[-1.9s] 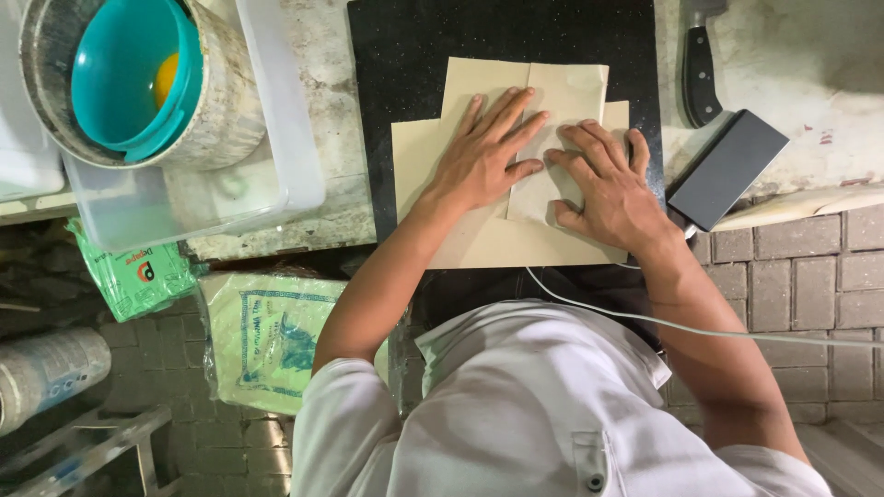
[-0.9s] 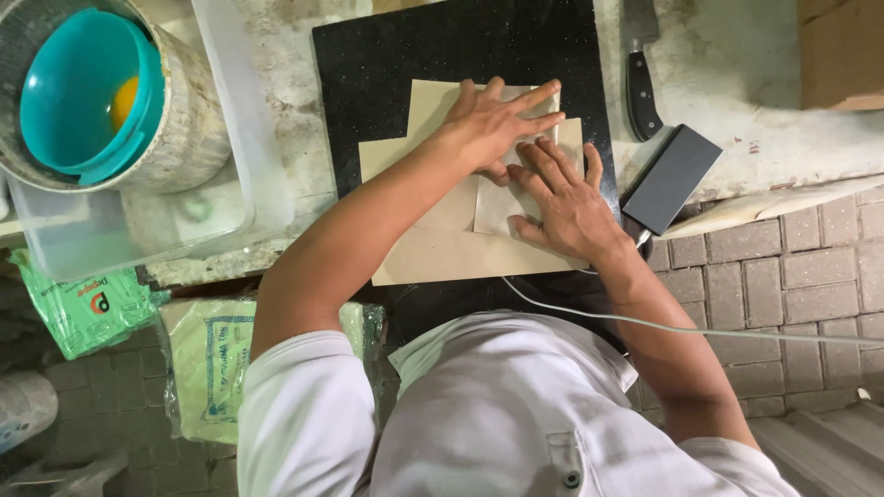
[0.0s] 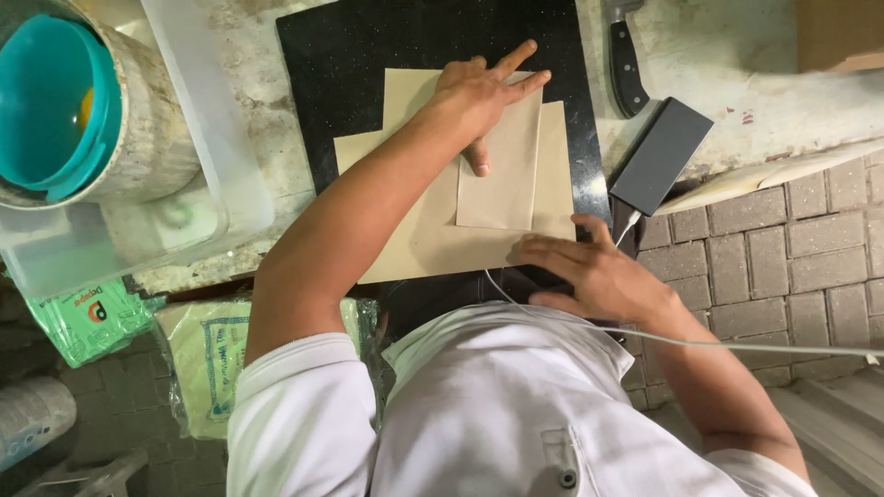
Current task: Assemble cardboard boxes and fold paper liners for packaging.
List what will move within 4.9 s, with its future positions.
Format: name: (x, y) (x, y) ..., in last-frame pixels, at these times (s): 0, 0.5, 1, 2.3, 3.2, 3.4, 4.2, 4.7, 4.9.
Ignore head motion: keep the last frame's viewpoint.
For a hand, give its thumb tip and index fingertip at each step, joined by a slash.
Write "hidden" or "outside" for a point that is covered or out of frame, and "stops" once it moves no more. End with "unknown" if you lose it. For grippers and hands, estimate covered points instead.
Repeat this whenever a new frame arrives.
folded brown paper liner: (486, 152) (484, 148) (488, 145) (480, 130) (461, 120) (460, 119) (505, 168) (511, 157) (516, 155)
flat brown paper sheet: (445, 214) (445, 214) (445, 214) (455, 186) (444, 181) (451, 154) stops
black-handled kitchen knife: (619, 17) (619, 17) (619, 17) (619, 17) (651, 230) (650, 301) (597, 270) (586, 245) (595, 257)
left hand: (477, 183)/(546, 75) (477, 178)/(545, 71) (483, 174)/(547, 66) (485, 154)/(530, 36) (491, 157)/(491, 152) (498, 157)/(500, 151) (572, 190)/(564, 122) (569, 196)/(575, 131) (571, 198)/(580, 134)
right hand: (528, 292)/(518, 245) (516, 234)/(528, 171) (526, 165)/(540, 108) (591, 186)/(601, 155) (660, 277)/(663, 246) (660, 345)/(664, 311) (605, 312)/(603, 285) (572, 280)/(564, 276) (576, 288)/(570, 285)

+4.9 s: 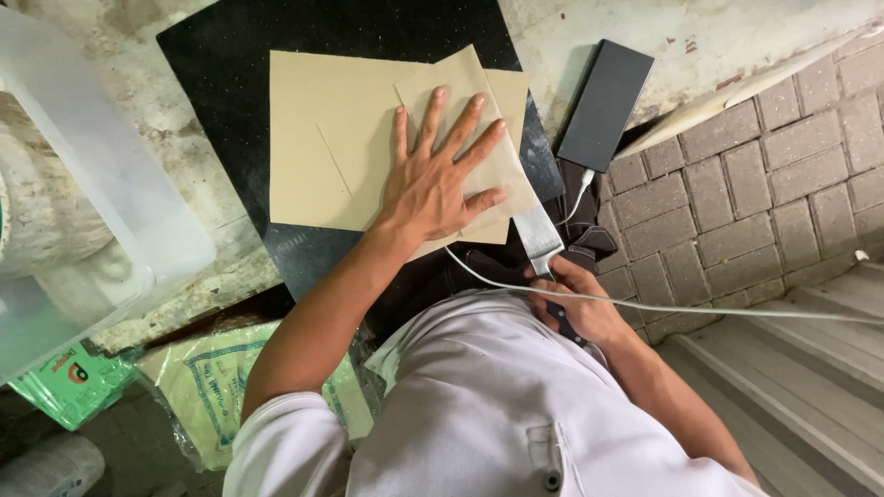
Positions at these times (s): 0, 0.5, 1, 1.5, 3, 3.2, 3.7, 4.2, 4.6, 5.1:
folded brown paper liner: (439, 157) (442, 166) (442, 187) (439, 187) (432, 181) (432, 182) (427, 175) (401, 169) (397, 207) (397, 207)
flat brown paper sheet: (389, 145) (388, 144) (395, 159) (391, 160) (368, 148) (367, 149) (350, 155) (291, 193) stops
black-handled kitchen knife: (541, 248) (548, 245) (544, 256) (575, 226) (533, 207) (532, 208) (616, 202) outside outside outside
left hand: (505, 192)/(502, 120) (504, 206)/(509, 134) (505, 174)/(505, 110) (504, 179)/(499, 109) (482, 169)/(494, 109) (481, 169)/(492, 108) (479, 166)/(485, 97) (439, 146)/(429, 81) (412, 250)/(372, 200) (401, 246)/(360, 203)
right hand: (533, 279)/(527, 276) (538, 280)/(530, 275) (535, 291)/(524, 285) (560, 263)/(551, 253) (528, 246)/(529, 251) (529, 248)/(522, 247) (598, 229)/(592, 220) (640, 9)/outside outside outside

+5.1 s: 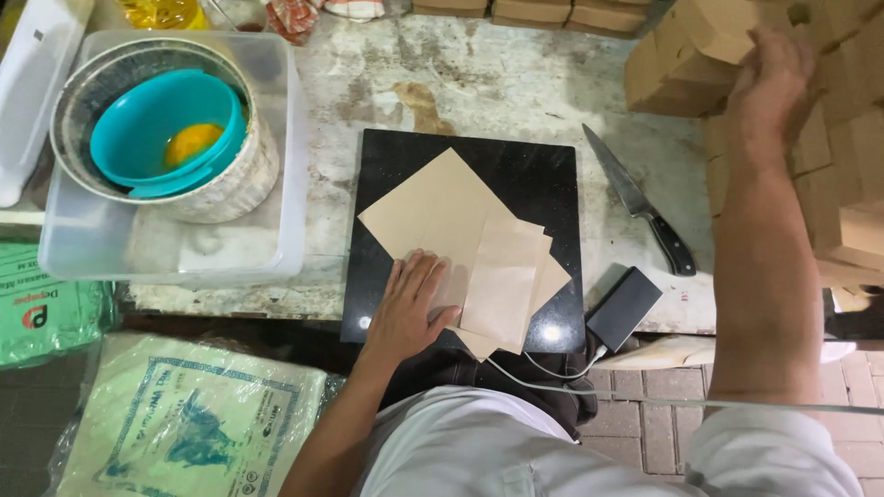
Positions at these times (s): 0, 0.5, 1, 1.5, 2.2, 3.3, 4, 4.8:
brown cardboard food box: (732, 25) (530, 233) (499, 239) (495, 242) (491, 241) (502, 279) (729, 23) (724, 12)
left hand: (457, 309)/(445, 264) (508, 295)/(499, 214) (484, 181)/(467, 191) (467, 227)/(425, 176) (453, 223)/(419, 184) (472, 313)/(481, 293) (439, 300)/(420, 266) (442, 298)/(424, 271)
right hand: (758, 55)/(762, 33) (545, 252)/(547, 229) (521, 264)/(549, 233) (541, 282)/(544, 243) (533, 274)/(545, 245) (561, 291)/(556, 287) (785, 40)/(782, 54) (750, 70)/(747, 65)

